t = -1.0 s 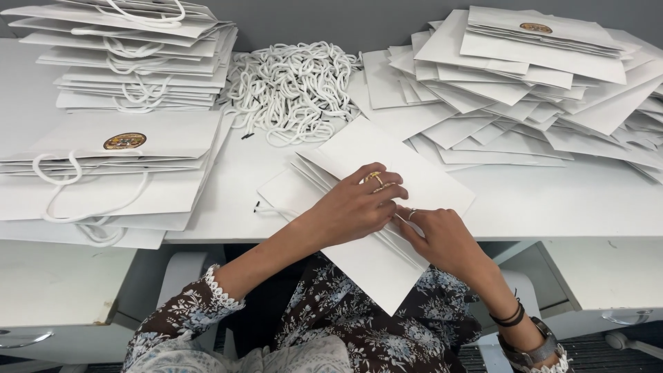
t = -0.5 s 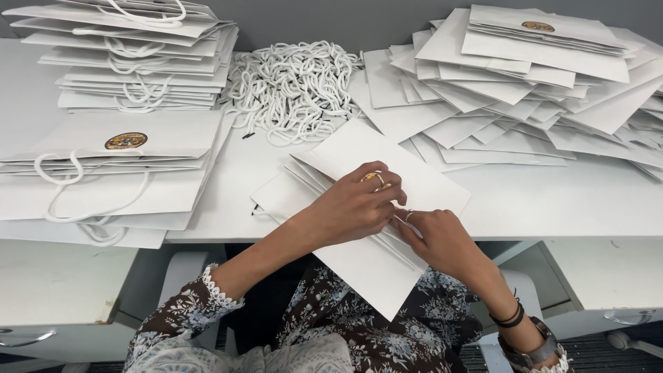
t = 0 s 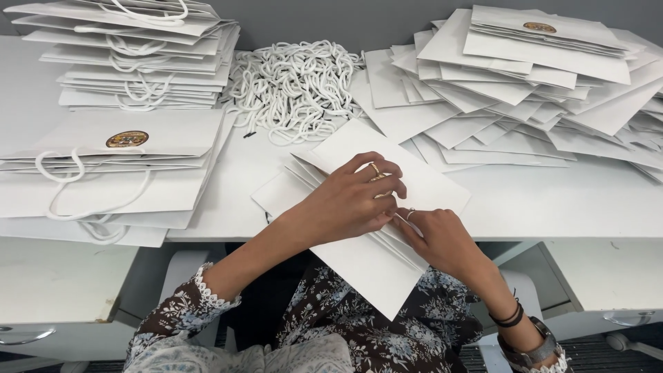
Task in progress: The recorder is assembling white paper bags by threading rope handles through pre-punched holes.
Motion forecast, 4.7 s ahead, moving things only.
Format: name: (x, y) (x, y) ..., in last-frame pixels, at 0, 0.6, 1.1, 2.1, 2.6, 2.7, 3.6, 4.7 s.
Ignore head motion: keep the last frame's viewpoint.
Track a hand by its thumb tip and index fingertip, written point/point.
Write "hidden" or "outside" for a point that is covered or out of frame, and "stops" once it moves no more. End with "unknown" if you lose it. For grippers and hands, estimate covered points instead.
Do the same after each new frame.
white paper bag with round logo: (363, 216) (363, 215) (363, 215) (365, 214) (381, 215) (381, 215) (382, 214) (384, 211)
white rope handle: (271, 219) (370, 202) (361, 179) (338, 153) (353, 165) (351, 164) (351, 194) (347, 190)
left hand: (390, 216)/(385, 211) (362, 209)/(350, 200) (351, 175)/(344, 171) (324, 140)/(323, 136) (316, 139)/(312, 135) (307, 133)/(303, 131) (281, 174)/(279, 166) (290, 170)/(290, 165)
right hand: (397, 221)/(401, 222) (397, 221)/(393, 211) (395, 228)/(390, 214) (408, 228)/(394, 215) (445, 226)/(413, 210) (445, 226)/(411, 206) (432, 231)/(413, 200) (390, 232)/(362, 215)

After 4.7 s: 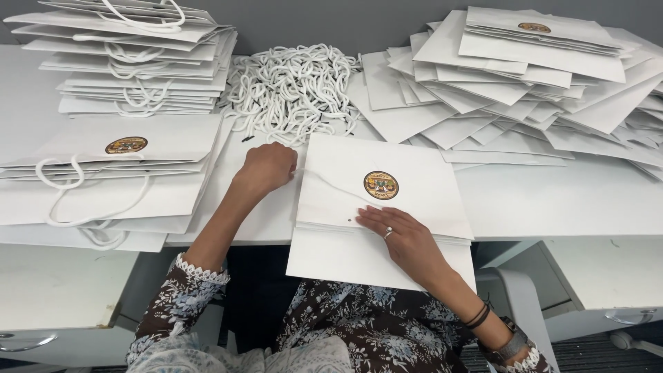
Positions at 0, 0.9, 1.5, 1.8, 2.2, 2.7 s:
white rope handle: (344, 193) (356, 193) (356, 196) (360, 202) stops
left hand: (287, 174)/(286, 169) (348, 211)/(344, 205) (350, 215)/(341, 204) (353, 208)/(325, 204) (352, 208)/(325, 205) (355, 210)/(328, 210)
right hand: (386, 233)/(359, 217) (381, 233)/(364, 214) (378, 223)/(369, 210) stops

